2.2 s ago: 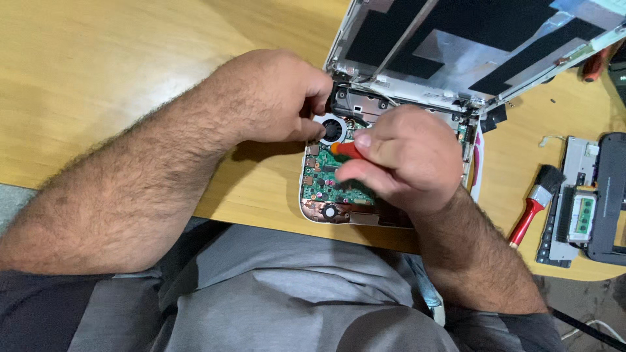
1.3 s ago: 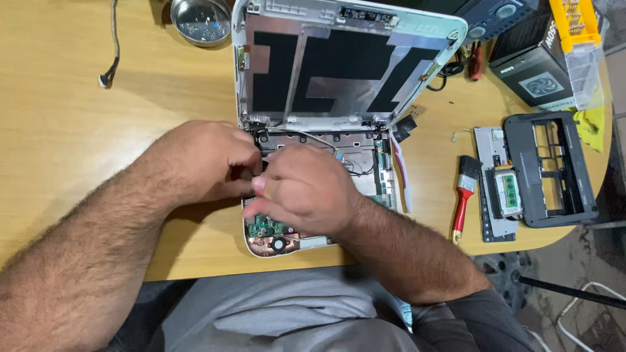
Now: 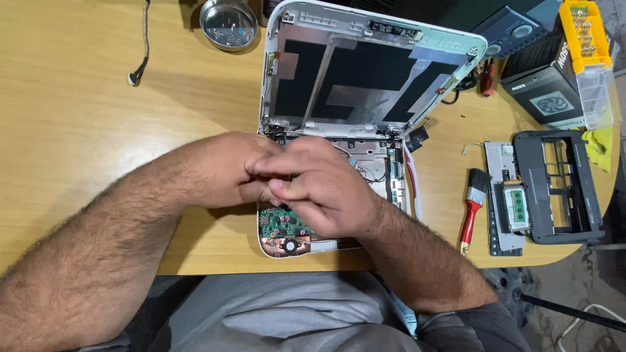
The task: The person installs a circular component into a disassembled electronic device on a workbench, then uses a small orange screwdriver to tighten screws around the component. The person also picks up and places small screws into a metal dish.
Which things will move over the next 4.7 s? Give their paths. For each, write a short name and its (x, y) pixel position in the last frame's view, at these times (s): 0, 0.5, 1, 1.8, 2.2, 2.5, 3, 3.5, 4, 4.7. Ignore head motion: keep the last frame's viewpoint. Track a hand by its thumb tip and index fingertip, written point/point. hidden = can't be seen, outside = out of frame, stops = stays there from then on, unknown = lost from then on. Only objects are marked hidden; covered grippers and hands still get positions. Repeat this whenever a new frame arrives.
orange and red screwdriver: (273, 184) (277, 184) (279, 186) (278, 182) (277, 187) (275, 190) (274, 190) (280, 184) (273, 202) (287, 185)
small circular cooling fan: hidden hidden hidden hidden (269, 175) (266, 179) (271, 172) (272, 173) (280, 165) (268, 164)
left hand: (281, 196)/(270, 189) (283, 203)/(272, 186) (286, 217)/(283, 177) (286, 199)/(285, 185) (255, 158)/(255, 151) (261, 173)/(262, 165) (260, 179)/(265, 161) (258, 175)/(263, 161) (263, 172)/(268, 151) (253, 175)/(254, 162)
right hand: (274, 195)/(269, 191) (276, 191)/(276, 187) (273, 200)/(282, 192) (272, 192)/(274, 184) (275, 194)/(280, 188) (271, 198)/(273, 191) (276, 196)/(274, 186) (274, 191)/(289, 183) (270, 216)/(264, 192) (294, 196)/(276, 193)

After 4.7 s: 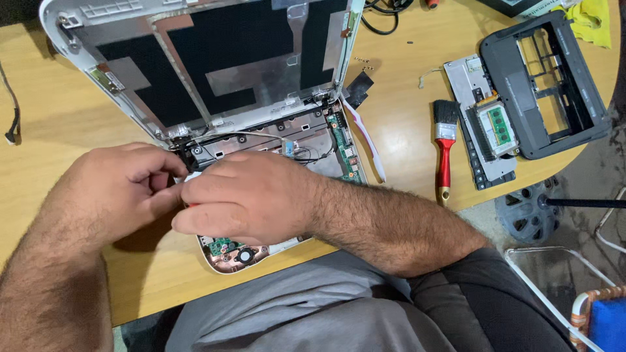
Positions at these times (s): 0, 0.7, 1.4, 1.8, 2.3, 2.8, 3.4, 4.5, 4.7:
orange and red screwdriver: (193, 205) (237, 170) (225, 177) (215, 183) (222, 193) (226, 190) (224, 188) (221, 193) (222, 193)
small circular cooling fan: (194, 177) (209, 186) stops
round metal screw dish: (69, 56) (69, 56) (69, 56) (69, 56) (69, 56) (80, 76) (91, 99) (77, 105) (77, 105)
left hand: (183, 194)/(180, 179) (176, 197)/(185, 179) (187, 195)/(181, 177) (191, 192)/(185, 179) (97, 110)/(77, 78) (115, 115)/(112, 101) (109, 114)/(104, 102) (69, 116)/(86, 91) (96, 111)/(100, 94)
right hand: (208, 214)/(181, 220) (228, 193)/(218, 162) (223, 187)/(213, 176) (208, 195)/(183, 178) (212, 208)/(205, 190) (215, 207)/(206, 187) (214, 204)/(205, 186) (209, 209)/(198, 189) (211, 208)/(197, 190)

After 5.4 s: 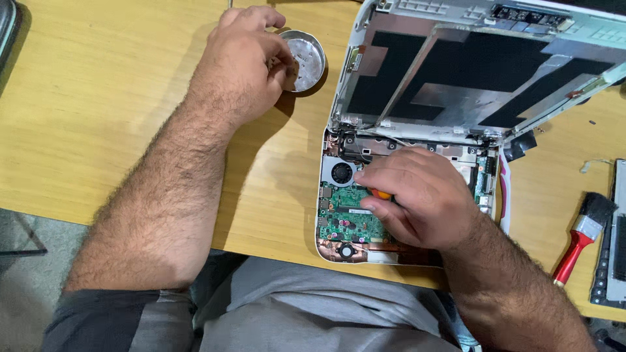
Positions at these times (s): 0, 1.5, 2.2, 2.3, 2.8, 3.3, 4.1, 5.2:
orange and red screwdriver: (381, 195) (426, 204) (420, 200) (418, 200) (421, 194) (414, 188) (385, 173) (343, 149)
tiny screw: hidden hidden (356, 154) (354, 154) (360, 158) (363, 165) hidden hidden
left hand: (281, 68)/(287, 62) (313, 89)/(322, 92) (353, 146)/(355, 155) (353, 146)/(355, 156) (356, 158)/(357, 165) (358, 164)/(357, 163) (300, 158)/(305, 151) (316, 161)/(303, 171)
right hand: (364, 204)/(357, 179) (405, 215)/(405, 187) (422, 243)/(448, 228) (420, 241)/(442, 226) (407, 221)/(438, 214) (413, 209)/(435, 197) (381, 183)/(409, 160) (336, 155)/(343, 130)

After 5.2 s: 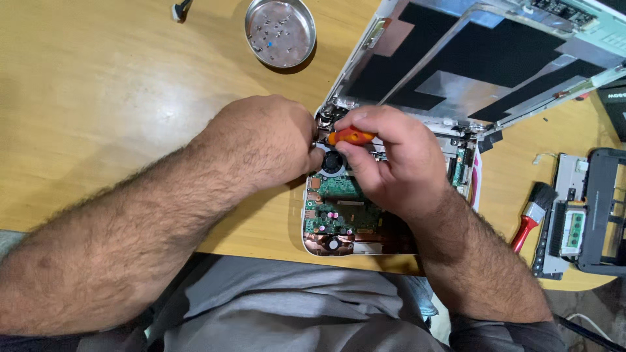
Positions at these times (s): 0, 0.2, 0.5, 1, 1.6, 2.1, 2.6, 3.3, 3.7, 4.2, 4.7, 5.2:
orange and red screwdriver: (350, 137) (350, 136) (347, 136) (338, 138) (332, 139) (338, 130) (345, 139) (352, 129) (344, 135) (356, 132) (378, 130) (348, 134)
left hand: (315, 148)/(296, 159) (315, 153)/(294, 163) (314, 148)/(295, 159) (312, 151)/(292, 164) (317, 166)/(285, 153) (318, 164)/(289, 151) (318, 163)/(288, 153) (313, 178)/(286, 161) (310, 164)/(283, 153) (311, 161)/(287, 149) (307, 146)/(318, 136) (301, 153)/(299, 139)
right hand: (340, 143)/(354, 116) (339, 142)/(353, 116) (337, 143)/(350, 119) (333, 140)/(336, 121) (343, 147)/(336, 125) (330, 134)/(361, 135) (326, 157)/(378, 145) (367, 135)/(359, 116) (374, 136)/(352, 124) (377, 141)/(374, 124) (407, 141)/(414, 121) (364, 139)/(359, 123)

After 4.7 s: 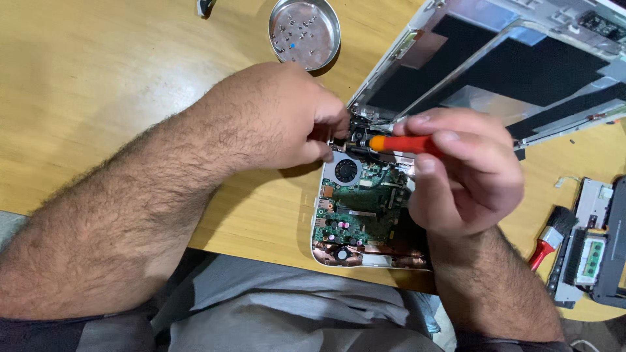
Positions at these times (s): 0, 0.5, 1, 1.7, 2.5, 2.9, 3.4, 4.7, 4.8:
orange and red screwdriver: (399, 144) (366, 144) (360, 144) (351, 148) (348, 156) (354, 153) (351, 148) hidden hidden
left hand: (321, 152)/(333, 142) (314, 158)/(313, 144) (315, 159)/(318, 143) (324, 173)/(312, 143) (324, 168)/(317, 144) (321, 168)/(318, 142) (322, 166)/(315, 148) (320, 182)/(305, 140) (318, 182)/(303, 139)
right hand: (429, 157)/(438, 137) (382, 151)/(378, 134) (380, 158)/(373, 145) (372, 156)/(362, 152) (356, 179)/(360, 160) (352, 179)/(355, 159) (366, 154)/(361, 142) (346, 189)/(343, 148) (344, 190)/(344, 152)

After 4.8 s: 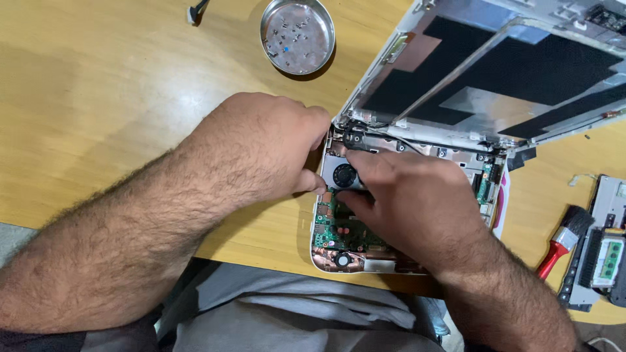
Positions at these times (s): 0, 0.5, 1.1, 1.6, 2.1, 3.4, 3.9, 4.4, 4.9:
orange and red screwdriver: hidden (362, 180) (362, 175) (367, 174) (375, 213) (369, 213) (366, 215) (369, 220) (361, 219)
small circular cooling fan: (342, 175) (343, 174) (343, 177) (345, 177) (345, 182) (346, 194) stops
left hand: (318, 188)/(301, 144) (318, 190)/(302, 143) (315, 190)/(317, 155) (315, 179)/(316, 156) (330, 172)/(322, 153) (331, 182)/(318, 163) stops
right hand: (344, 195)/(344, 157) (346, 193)/(348, 160) (346, 192)/(345, 158) (348, 191)/(356, 158) (378, 208)/(368, 190) (356, 224)/(385, 217) (356, 232)/(385, 216) (351, 237)/(378, 222) (380, 225)/(374, 220)

